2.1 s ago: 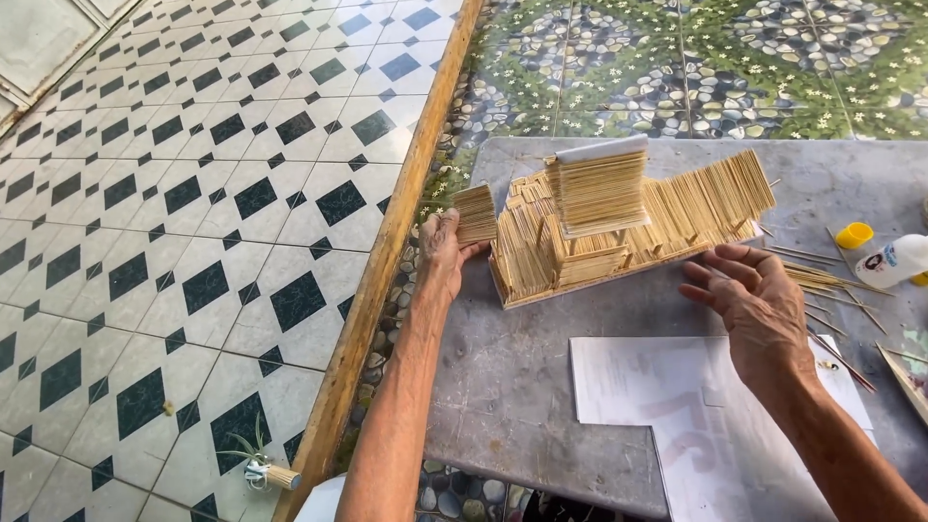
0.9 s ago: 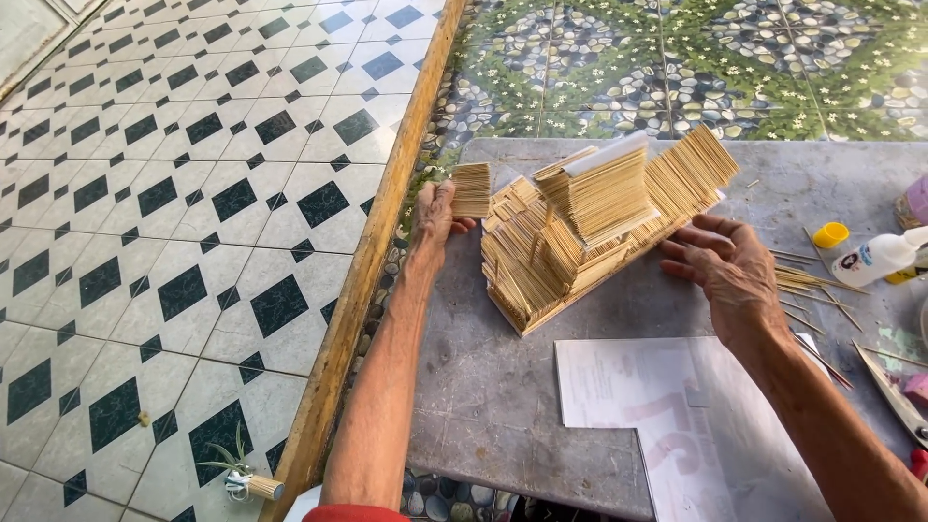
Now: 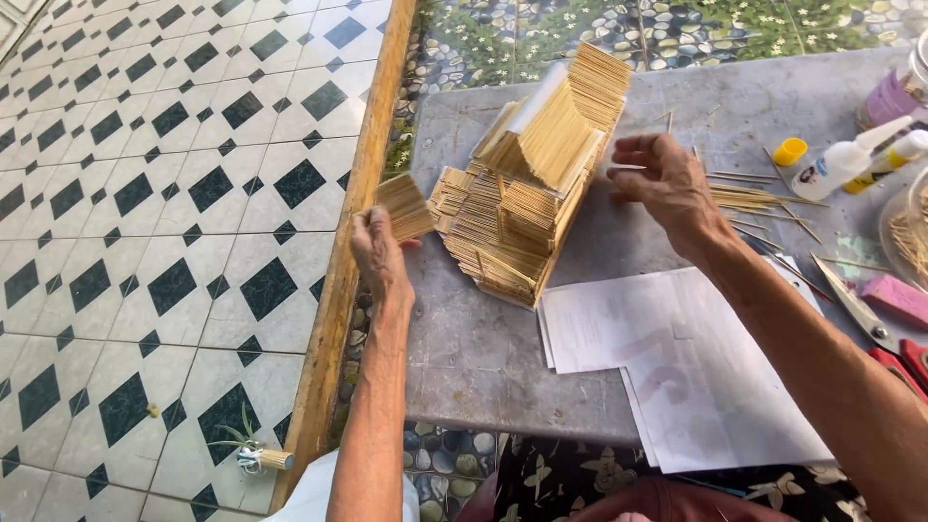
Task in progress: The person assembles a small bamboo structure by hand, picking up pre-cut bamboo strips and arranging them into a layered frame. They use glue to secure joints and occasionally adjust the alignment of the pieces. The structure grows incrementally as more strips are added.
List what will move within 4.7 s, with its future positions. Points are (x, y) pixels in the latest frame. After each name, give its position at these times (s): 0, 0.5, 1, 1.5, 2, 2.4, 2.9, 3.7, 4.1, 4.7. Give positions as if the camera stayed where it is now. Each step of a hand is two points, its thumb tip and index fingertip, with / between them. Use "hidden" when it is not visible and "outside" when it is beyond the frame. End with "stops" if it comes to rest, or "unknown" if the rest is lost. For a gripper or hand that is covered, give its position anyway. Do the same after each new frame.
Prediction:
small bamboo stick panel: (405, 207) (387, 229) (386, 227) (420, 267) (515, 335) (524, 315) (537, 269) (515, 261) stops
white cut paper sheets: (689, 362) (711, 370) (706, 382) (738, 359) stops
left hand: (374, 209)/(383, 213) (361, 231)/(369, 238) (361, 232)/(369, 238) (387, 266)/(398, 272) (486, 318)/(486, 331) (493, 325)/(493, 332) (476, 321)/(473, 312) (474, 324)/(468, 295) stops
right hand: (612, 181)/(619, 146) (665, 334)/(662, 275) (676, 294)/(684, 296) (619, 275)/(604, 275) (542, 335)/(547, 331) (558, 308)/(558, 315) (570, 285)/(575, 299) (541, 271)/(550, 281) stops

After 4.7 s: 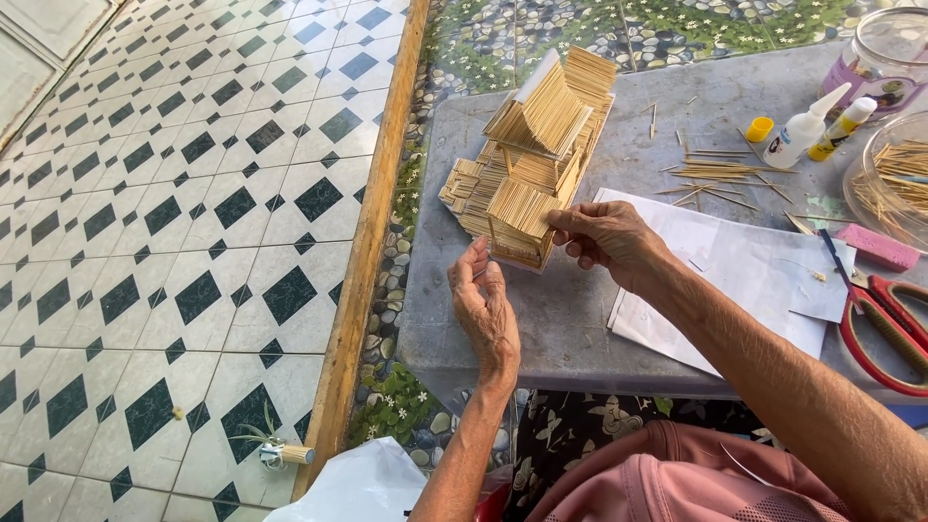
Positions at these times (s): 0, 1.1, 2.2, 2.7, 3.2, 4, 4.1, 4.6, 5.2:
small bamboo stick panel: (522, 207) (523, 206) (567, 284) (626, 282) stops
left hand: (490, 264)/(486, 240) (493, 261)/(488, 236) (472, 259)/(476, 240) (479, 259)/(480, 240) stops
right hand: (546, 211)/(554, 226) (549, 206)/(556, 221) (603, 275)/(611, 291) (661, 277)/(666, 290) (665, 278)/(665, 286) stops

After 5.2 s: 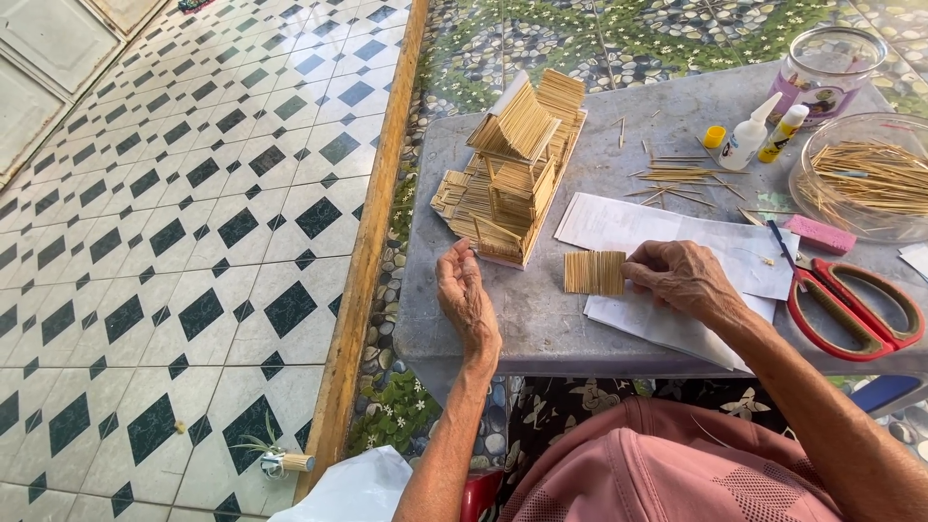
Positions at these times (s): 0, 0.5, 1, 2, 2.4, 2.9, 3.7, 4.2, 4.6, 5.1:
small bamboo stick panel: (594, 273) (598, 263) (570, 264) (507, 206) (498, 209) stops
left hand: (466, 259)/(467, 243) (472, 257)/(480, 256) (548, 274)/(540, 280) (456, 257)/(462, 244) (461, 256)/(459, 235) (466, 255)/(464, 233) (472, 254)/(472, 231) (483, 255)/(490, 238) stops
right hand: (628, 269)/(628, 274) (631, 260)/(628, 269) (603, 263)/(602, 270) (531, 212)/(539, 225) (520, 213)/(530, 225) stops

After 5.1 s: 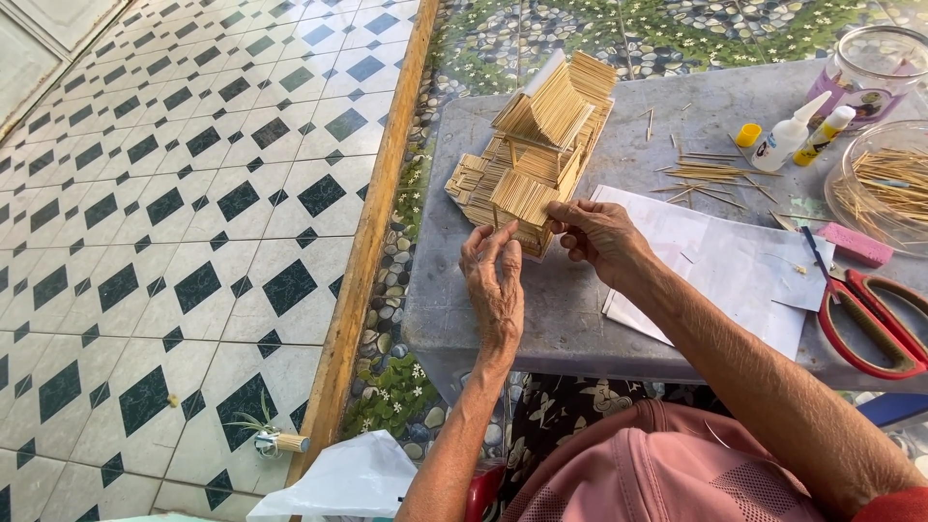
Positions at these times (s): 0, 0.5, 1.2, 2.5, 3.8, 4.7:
small bamboo stick panel: (523, 196) (525, 196) (526, 197) (797, 269) (697, 251) (589, 203)
left hand: (512, 244)/(516, 224) (513, 243)/(518, 225) (512, 242)/(517, 226) (767, 253)/(737, 258) (686, 243)/(691, 257) (494, 248)/(498, 238)
right hand: (545, 200)/(553, 216) (550, 195)/(550, 215) (549, 196)/(554, 215) (843, 269)/(806, 288) (725, 260)/(714, 277) (623, 219)/(618, 226)

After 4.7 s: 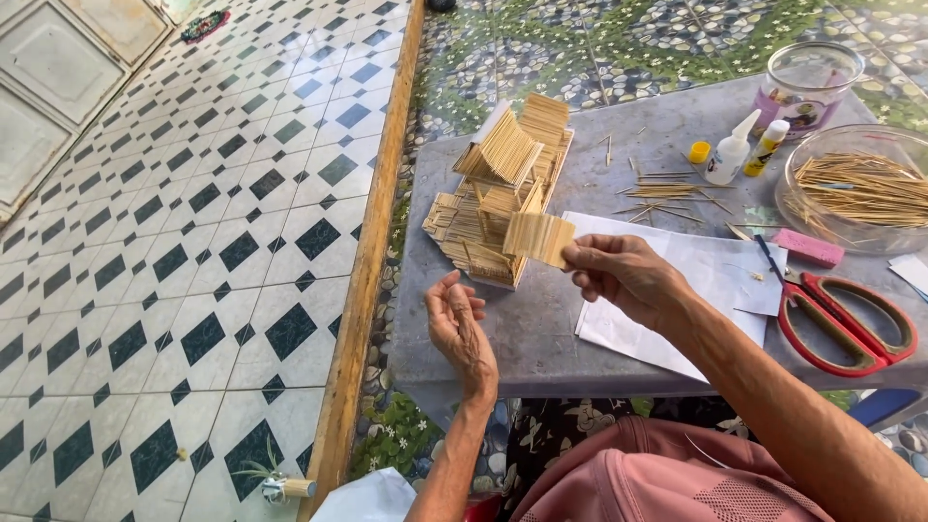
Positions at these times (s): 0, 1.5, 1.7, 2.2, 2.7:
small bamboo stick panel: (538, 238) (490, 232) stops
right hand: (570, 250)/(567, 256) (511, 243)/(520, 246) stops

